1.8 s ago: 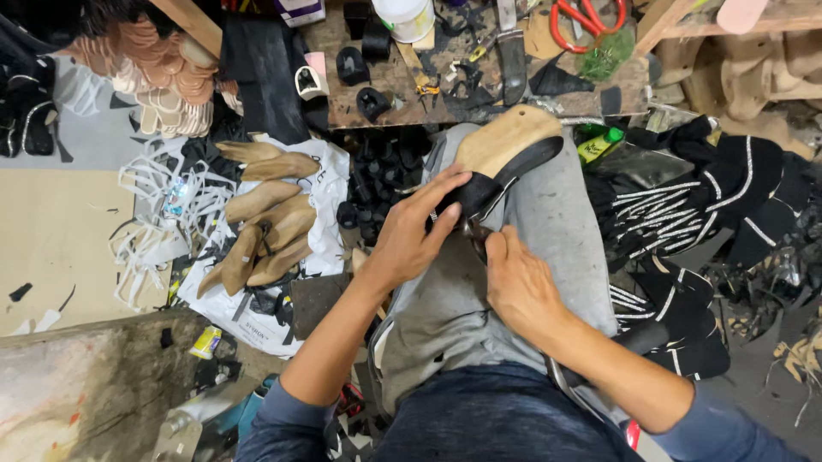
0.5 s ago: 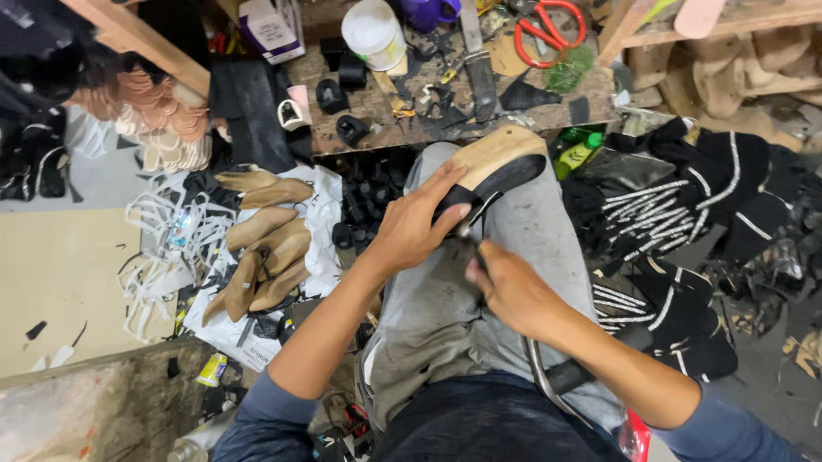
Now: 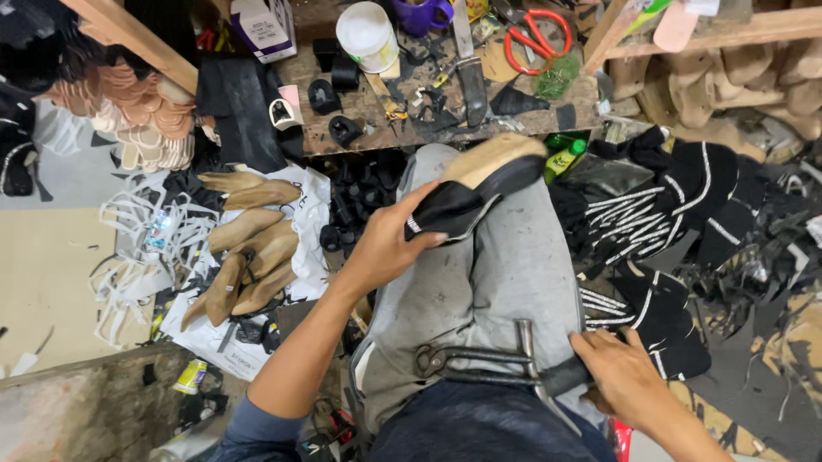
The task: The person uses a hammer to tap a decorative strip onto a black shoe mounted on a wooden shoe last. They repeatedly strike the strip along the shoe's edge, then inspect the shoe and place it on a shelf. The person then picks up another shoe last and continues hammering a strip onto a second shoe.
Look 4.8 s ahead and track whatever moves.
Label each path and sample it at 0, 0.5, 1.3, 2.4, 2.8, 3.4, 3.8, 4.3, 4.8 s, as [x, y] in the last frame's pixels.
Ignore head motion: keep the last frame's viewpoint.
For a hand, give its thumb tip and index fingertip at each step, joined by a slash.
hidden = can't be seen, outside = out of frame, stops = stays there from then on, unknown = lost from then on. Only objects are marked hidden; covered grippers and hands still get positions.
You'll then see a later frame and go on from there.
black shoe on wooden last: [475, 187] [495, 188] [491, 174] [475, 220] [401, 190] [386, 186] [383, 174] [443, 187] [445, 200]
black metal pincers: [469, 363] [469, 363] [469, 363] [469, 363] [469, 363] [474, 322] [431, 361] [448, 337] [448, 337]
cobbler's hammer with black handle: [550, 380] [578, 297] [557, 255] [552, 352] stops
left hand: [441, 242]/[435, 184] [461, 233]/[456, 183] [458, 222]/[453, 177] [398, 220]/[426, 194] [362, 201]/[385, 178] [347, 205]/[384, 183] [351, 186]/[421, 166] [384, 188]/[449, 156] [361, 150]/[425, 127]
right hand: [584, 394]/[567, 330] [548, 307]/[553, 282] [510, 246]/[521, 238] [538, 227]/[536, 197] [478, 303]/[455, 275] [489, 313]/[475, 309] [463, 357]/[444, 344] [463, 282]/[489, 227] [494, 271]/[471, 232]

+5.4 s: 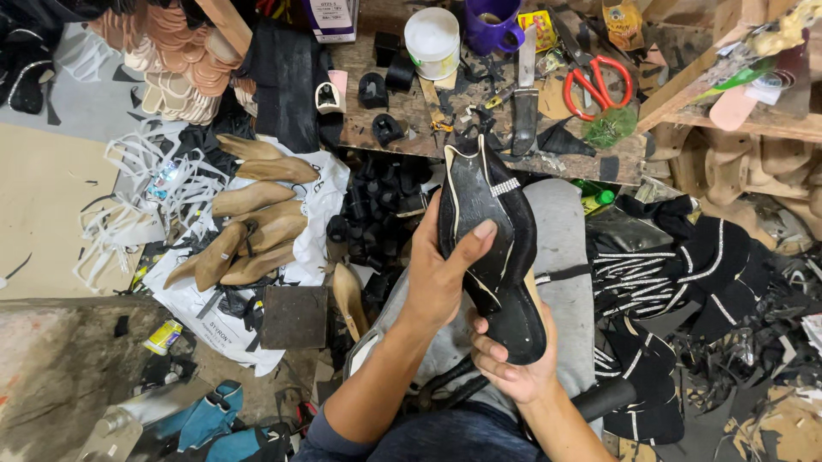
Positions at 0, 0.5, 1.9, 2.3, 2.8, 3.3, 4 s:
black shoe on wooden last: [496, 246] [506, 243] [611, 191] [590, 203] [583, 204] [579, 203] [585, 207]
black metal pincers: [447, 385] [447, 385] [679, 179] [636, 224] [593, 233] [591, 224] [601, 217]
left hand: [488, 226]/[479, 192] [423, 194]/[490, 180] [604, 189]/[618, 147] [576, 191]/[597, 163] [574, 207]/[593, 172] [574, 199]/[592, 169] [586, 196]/[603, 170]
right hand: [540, 295]/[483, 297] [556, 320]/[508, 275] [624, 189]/[657, 178] [630, 259]/[631, 232] [606, 266]/[615, 252] [607, 252]/[617, 238] [628, 252]/[638, 236]

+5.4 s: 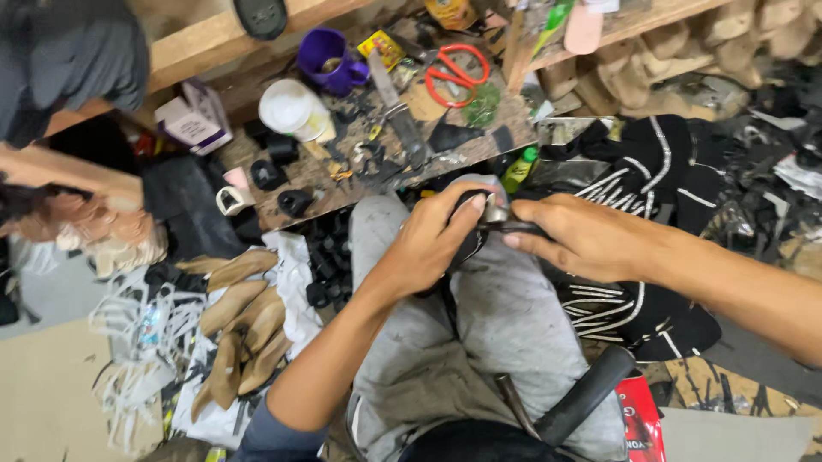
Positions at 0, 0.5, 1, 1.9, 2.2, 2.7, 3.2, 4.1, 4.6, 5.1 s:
black shoe on wooden last: [467, 231] [440, 270] [452, 301] [440, 308] [423, 277] [404, 240] [398, 258] [411, 270] [412, 277] [400, 271]
black metal pincers: [511, 222] [466, 374] [466, 374] [466, 374] [467, 373] [482, 319] [428, 209] [464, 310] [485, 294] [459, 293]
cobbler's hammer with black handle: [555, 426] [558, 427] [580, 302] [557, 424] [575, 435] stops
left hand: [480, 202]/[492, 187] [432, 198]/[445, 156] [461, 272]/[466, 240] [445, 275]/[444, 246] [415, 263]/[406, 217] [363, 228]/[366, 180] [379, 255]/[372, 220] [425, 269]/[405, 225] [429, 280]/[416, 235] [421, 275]/[397, 227]
right hand: [513, 240]/[521, 230] [582, 413]/[561, 379] [588, 338]/[581, 309] [544, 384]/[546, 376] [507, 398]/[482, 366] [490, 348]/[497, 346] [409, 235]/[422, 223] [473, 335]/[464, 332] [475, 306]/[498, 310] [442, 306]/[454, 297]

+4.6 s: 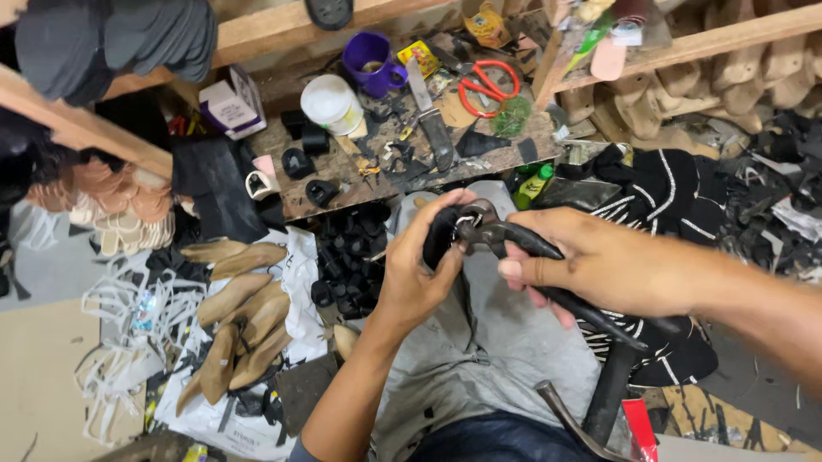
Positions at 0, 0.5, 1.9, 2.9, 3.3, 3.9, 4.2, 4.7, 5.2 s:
black shoe on wooden last: [446, 237] [436, 228] [444, 249] [466, 260] [467, 265] [465, 266] [463, 268] [469, 275] [453, 271]
black metal pincers: [527, 257] [508, 241] [475, 228] [498, 207] [497, 292] [468, 283] [460, 290] [467, 294] [456, 302]
left hand: [462, 244]/[456, 191] [456, 236]/[439, 178] [425, 226]/[438, 188] [456, 262]/[438, 188] [454, 275]/[439, 203] [444, 282]/[442, 207] [448, 283]/[444, 209] [453, 294]/[455, 224] [448, 292]/[441, 230]
right hand: [512, 272]/[534, 280] [486, 257]/[493, 256] [501, 270]/[507, 243] [485, 252]/[497, 236] [506, 327]/[489, 315] [512, 310]/[512, 294] [504, 315]/[498, 298] [491, 331]/[493, 316] [474, 335]/[478, 319]

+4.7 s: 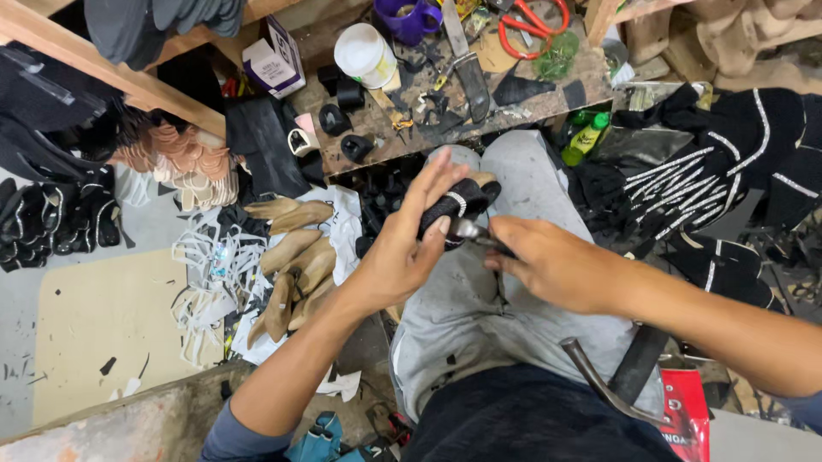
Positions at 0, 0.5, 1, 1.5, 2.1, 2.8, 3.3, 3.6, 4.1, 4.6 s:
black shoe on wooden last: [460, 205] [450, 204] [424, 191] [503, 225] [495, 225] [496, 241] [494, 240] [499, 239] [496, 248] [496, 252]
black metal pincers: [480, 236] [471, 246] [491, 341] stops
cobbler's hammer with black handle: [622, 390] [622, 390] [622, 390] [615, 329] [633, 161] [538, 194] [552, 214] [561, 197] [549, 244] [566, 328]
left hand: [444, 225]/[445, 151] [444, 225]/[439, 162] [411, 199]/[422, 128] [482, 148]/[522, 171] [464, 148]/[511, 171] [462, 155]/[498, 168] [463, 153]/[514, 175] [460, 154]/[520, 170] [449, 157]/[517, 173] [485, 204]/[499, 190]
right hand: [490, 266]/[493, 252] [474, 271]/[480, 256] [597, 317]/[585, 284] [656, 343]/[635, 305] [551, 191]/[574, 196] [523, 215]/[531, 193] [546, 228]/[556, 212] [520, 212]/[526, 199] [519, 252]/[525, 240] [575, 333]/[574, 303]

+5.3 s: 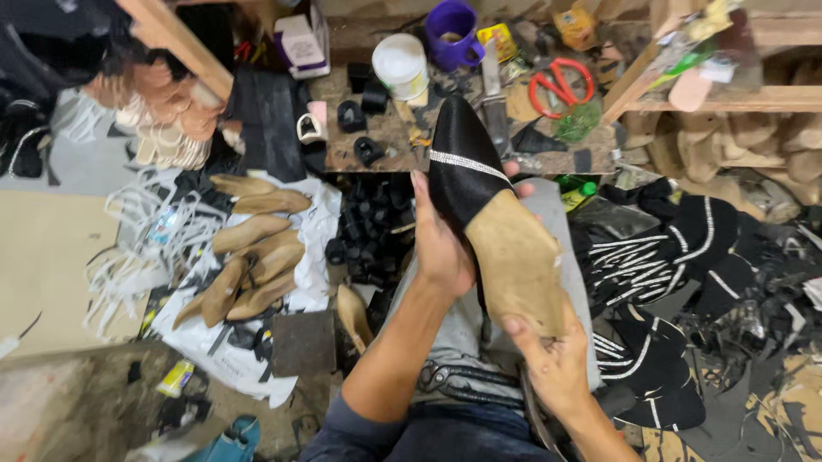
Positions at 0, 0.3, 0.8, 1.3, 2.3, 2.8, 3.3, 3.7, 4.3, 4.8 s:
black shoe on wooden last: [495, 218] [467, 221] [466, 224] [489, 224] [429, 201] [441, 212] [418, 188] [438, 208] [470, 216] [467, 211]
black metal pincers: [465, 384] [465, 384] [465, 384] [465, 384] [509, 323] [503, 299] [548, 253] [519, 108] [523, 121] [523, 121]
left hand: [406, 175]/[502, 162] [387, 182]/[489, 168] [382, 188]/[463, 170] [428, 160]/[464, 140] [427, 201]/[407, 172] [444, 219]/[424, 185] [406, 174]/[385, 153] [423, 201]/[406, 181] [406, 176]/[423, 142] [396, 205]/[452, 179]
right hand: [507, 317]/[517, 286] [479, 322]/[507, 271] [490, 297]/[507, 267] [549, 282]/[498, 273] [501, 316]/[500, 306] [501, 281]/[487, 287] [533, 255]/[537, 262] [503, 127]/[517, 103] [495, 287]/[496, 228] [469, 300]/[532, 205]

